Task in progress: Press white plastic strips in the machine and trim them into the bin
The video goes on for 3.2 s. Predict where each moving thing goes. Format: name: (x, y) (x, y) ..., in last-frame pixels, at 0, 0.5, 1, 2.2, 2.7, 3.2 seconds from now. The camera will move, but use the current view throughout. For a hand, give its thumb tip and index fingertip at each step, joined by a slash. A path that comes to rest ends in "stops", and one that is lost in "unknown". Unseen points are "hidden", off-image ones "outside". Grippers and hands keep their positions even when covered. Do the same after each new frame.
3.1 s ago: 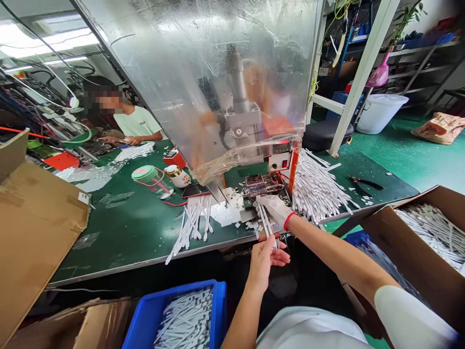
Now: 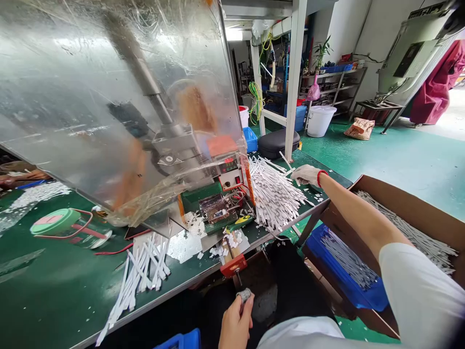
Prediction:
second bunch of white plastic strips: hidden hidden (263, 226) (226, 242) (227, 245) (228, 246)
left hand: (253, 294)/(255, 302) (253, 297)/(254, 305) (267, 251)/(271, 258) (235, 263)/(247, 273) (236, 263)/(248, 272) (233, 259)/(249, 269)
right hand: (288, 177)/(293, 182) (293, 184)/(296, 185) (258, 232)/(262, 237) (222, 238)/(229, 243) (222, 236)/(226, 242) (217, 221)/(217, 229)

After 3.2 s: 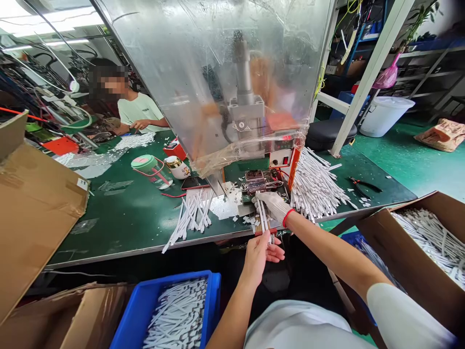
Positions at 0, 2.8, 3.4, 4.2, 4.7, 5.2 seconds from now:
third bunch of white plastic strips: hidden hidden (286, 211) (262, 215) stops
left hand: (270, 228)/(279, 243) (211, 229)/(212, 236) (290, 242)/(293, 250) (271, 233)/(277, 244) (271, 232)/(278, 246) (271, 228)/(281, 240)
right hand: (256, 194)/(254, 201) (334, 171)/(336, 176) (282, 218)/(284, 224) (257, 212)/(261, 217) (258, 210)/(262, 215) (256, 197)/(255, 203)

